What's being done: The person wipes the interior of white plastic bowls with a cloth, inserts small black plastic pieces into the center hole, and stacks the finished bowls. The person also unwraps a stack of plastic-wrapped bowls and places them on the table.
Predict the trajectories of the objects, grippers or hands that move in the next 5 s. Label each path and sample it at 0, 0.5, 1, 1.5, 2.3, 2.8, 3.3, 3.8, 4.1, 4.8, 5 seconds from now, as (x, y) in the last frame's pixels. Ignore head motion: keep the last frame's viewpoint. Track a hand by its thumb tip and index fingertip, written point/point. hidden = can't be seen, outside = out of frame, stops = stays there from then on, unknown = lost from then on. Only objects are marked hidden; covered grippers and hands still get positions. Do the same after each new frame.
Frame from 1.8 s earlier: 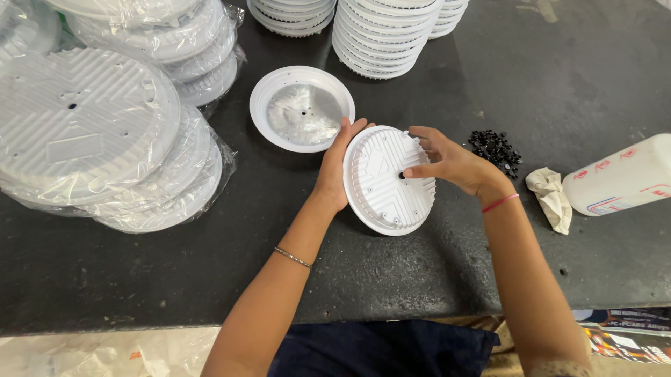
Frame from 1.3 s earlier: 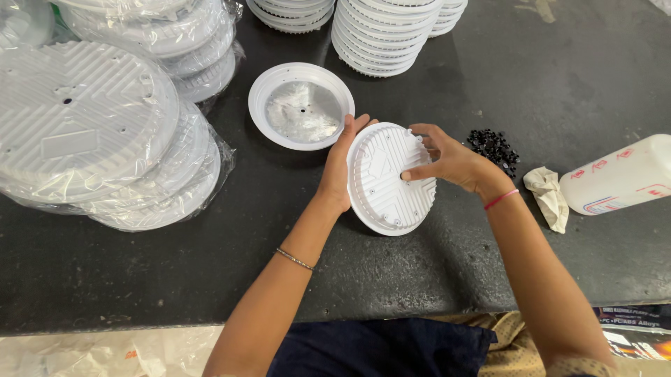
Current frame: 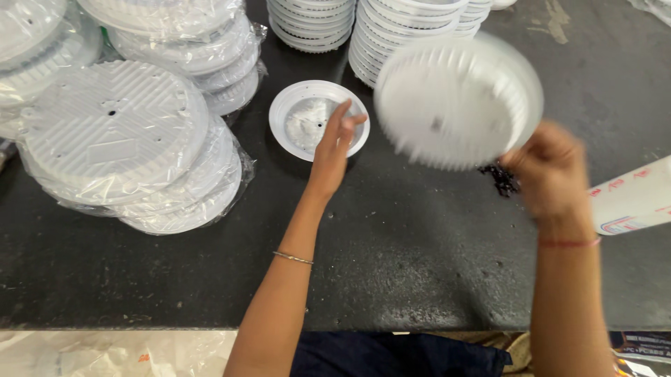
white plastic bowl with ribbed base: (458, 101) outside outside (410, 7) hidden hidden hidden hidden hidden hidden hidden
white plastic bowl with ribbed base: (318, 120) (352, 143) (356, 150) (356, 150) (356, 152) (393, 195) stops
off-white wiping cloth: (563, 215) (563, 215) (563, 215) (563, 215) (563, 215) (563, 215) (576, 184) outside outside (641, 224) outside
white plastic bottle with red print: (634, 199) (634, 199) (634, 199) (634, 199) (634, 199) (634, 199) (634, 199) (644, 195) (631, 195) outside outside
left hand: (353, 126)/(351, 103) (405, 160)/(383, 127) (298, 104)/(310, 99) (282, 108)/(302, 105) (297, 121)/(296, 119) (347, 129)/(339, 119) (339, 124)/(329, 111) (346, 128)/(333, 111) (344, 127)/(331, 110) (339, 123)/(329, 107) (336, 123)/(326, 106)
right hand: (500, 151)/(504, 137) outside (439, 2)/outside (434, 15)/(437, 5) (418, 163)/(411, 153) (474, 222)/(463, 210) (580, 201)/(576, 184) outside outside (668, 198)/(662, 183) outside

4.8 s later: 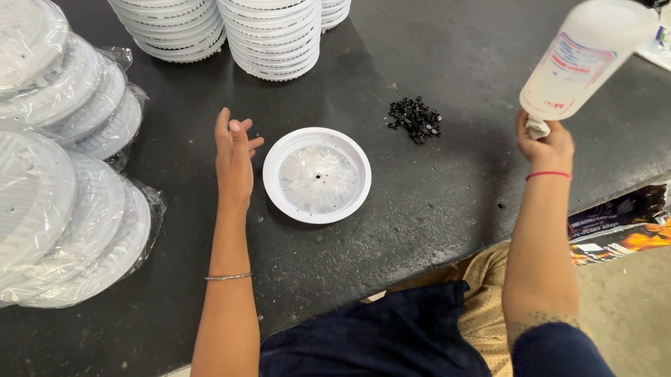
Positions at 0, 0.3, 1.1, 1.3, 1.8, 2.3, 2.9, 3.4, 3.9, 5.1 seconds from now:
off-white wiping cloth: (538, 128) (562, 98) (539, 20) (376, 94) (296, 130) (350, 142) (362, 168) (334, 129) (338, 127) (326, 120)
white plastic bottle with red print: (582, 58) (580, 34) (498, 95) stops
left hand: (233, 123)/(225, 110) (231, 124)/(223, 110) (286, 163)/(263, 149) (285, 150)/(274, 137) (343, 182)/(332, 170) (347, 176)/(336, 175) (341, 173)/(335, 175) (345, 174)/(335, 172) (350, 171)/(336, 165) (349, 171)/(336, 167)
right hand: (549, 99)/(542, 87) (587, 60)/(576, 43) (537, 64)/(525, 47) (401, 105)/(387, 92) (323, 127)/(302, 131) (372, 147)/(355, 142) (380, 181)/(365, 173) (355, 136)/(338, 132) (361, 135)/(344, 131) (350, 125)/(332, 123)

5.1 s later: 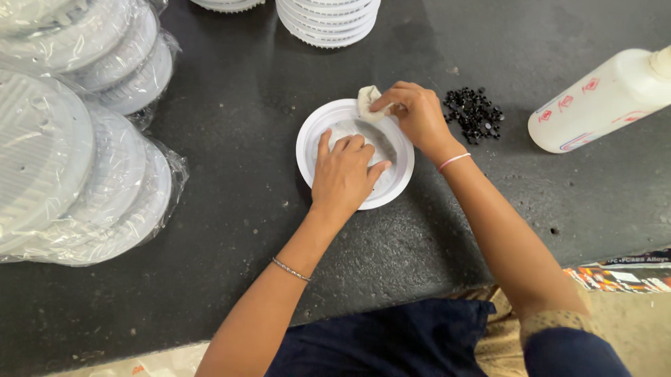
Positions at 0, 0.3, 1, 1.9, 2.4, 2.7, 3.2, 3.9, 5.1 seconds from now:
white plastic bowl with ribbed base: (355, 154) (356, 155) (361, 157) (360, 153) (357, 155) (364, 150) (361, 152) (368, 147) (358, 150)
off-white wiping cloth: (370, 103) (375, 105) (370, 216) (295, 130) (350, 210) (409, 193) (333, 195) (420, 113) (420, 112)
left hand: (386, 166)/(372, 157) (379, 161)/(373, 157) (337, 121)/(335, 109) (268, 100)/(267, 106) (297, 114)/(299, 122) (293, 112)/(295, 121) (282, 104)/(286, 112) (281, 102)/(284, 111) (320, 113)/(314, 117)
right hand: (395, 111)/(376, 107) (401, 111)/(381, 107) (386, 222)/(372, 209) (320, 144)/(299, 137) (389, 210)/(358, 215) (444, 195)/(412, 195) (374, 201)/(341, 202) (436, 128)/(418, 115) (426, 113)/(426, 103)

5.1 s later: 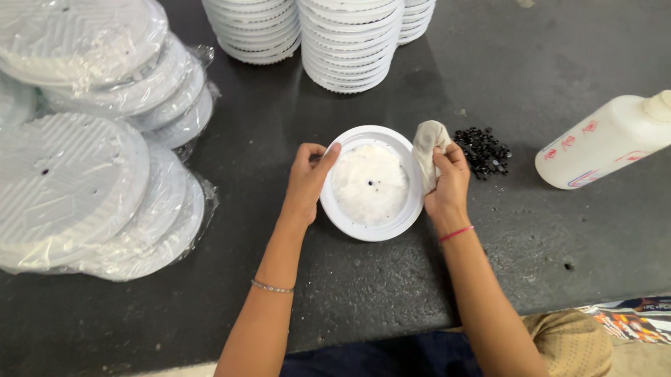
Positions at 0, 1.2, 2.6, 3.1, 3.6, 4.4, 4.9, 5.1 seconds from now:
white plastic bowl with ribbed base: (371, 183) (368, 185) (374, 186) (376, 187) (379, 187) (379, 186) (342, 162) (338, 157)
off-white wiping cloth: (430, 150) (425, 139) (413, 153) (413, 153) (406, 147) (422, 176) (448, 167) (436, 142)
left hand: (337, 150)/(331, 154) (350, 161)/(349, 135) (365, 163)/(361, 136) (369, 165)/(365, 136) (373, 166)/(369, 135) (368, 164)/(364, 136) (306, 135)/(305, 121) (293, 133)/(294, 118)
right hand: (436, 150)/(436, 141) (417, 162)/(419, 148) (442, 168)/(423, 158) (437, 167)/(422, 159) (433, 160)/(417, 142) (443, 183)/(424, 171) (448, 159)/(446, 144) (434, 134)/(436, 119)

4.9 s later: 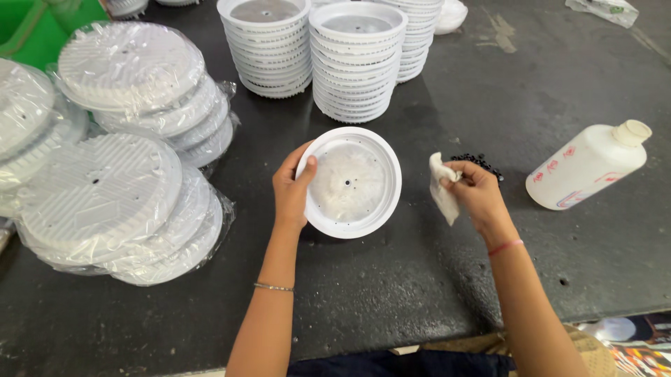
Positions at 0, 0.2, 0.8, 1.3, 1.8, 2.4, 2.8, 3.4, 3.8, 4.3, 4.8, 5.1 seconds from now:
white plastic bowl with ribbed base: (348, 182) (344, 178) (344, 174) (373, 171) (359, 194) (350, 201) (351, 209) (352, 208) (354, 208) (359, 205) stops
off-white wiping cloth: (443, 185) (432, 165) (414, 158) stops
left hand: (316, 158)/(316, 146) (305, 155)/(305, 143) (306, 157)/(304, 146) (292, 156)/(311, 136) (285, 151)/(322, 144) (310, 163)/(314, 154) (323, 171)/(314, 163) (327, 170)/(316, 161) (328, 170)/(320, 159) (334, 168)/(322, 158) stops
right hand: (444, 182)/(442, 168) (430, 160)/(433, 147) (408, 169)/(377, 176) (456, 156)/(406, 147) (439, 158)/(393, 154) (411, 166)/(380, 164) (450, 161)/(451, 152) (461, 181)/(460, 170) (453, 168)/(456, 160) (381, 193)/(381, 186) (373, 200)/(374, 193) (373, 200)/(372, 194)

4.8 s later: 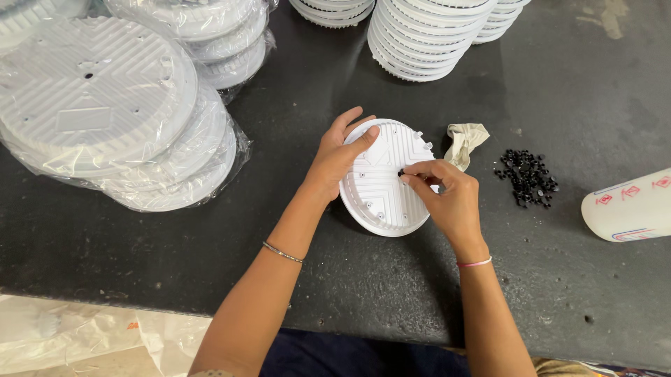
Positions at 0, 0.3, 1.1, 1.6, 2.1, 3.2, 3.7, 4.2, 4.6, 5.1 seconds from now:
white plastic bowl with ribbed base: (387, 177) (387, 177) (385, 177) (385, 178) (389, 176) (397, 176) (391, 175) (383, 153) (415, 146) (406, 161)
small black plastic plug: (401, 173) (400, 172) (400, 173) (400, 174) (402, 176) (406, 182) (400, 178) (390, 155) (407, 165) (403, 161)
left hand: (376, 128)/(363, 111) (376, 128)/(363, 111) (374, 127)/(359, 112) (374, 126)/(360, 111) (382, 135)/(366, 107) (398, 137)/(380, 100) (388, 141)/(365, 100) (364, 118)/(335, 78) (350, 120)/(340, 65) (313, 101)/(349, 81)
right hand: (406, 178)/(409, 170) (406, 178)/(407, 170) (405, 180)/(405, 171) (418, 173)/(417, 164) (418, 172)/(450, 134) (409, 186)/(448, 134) (436, 160)/(445, 139) (456, 144)/(421, 145) (511, 146)/(464, 132) (524, 151)/(477, 121)

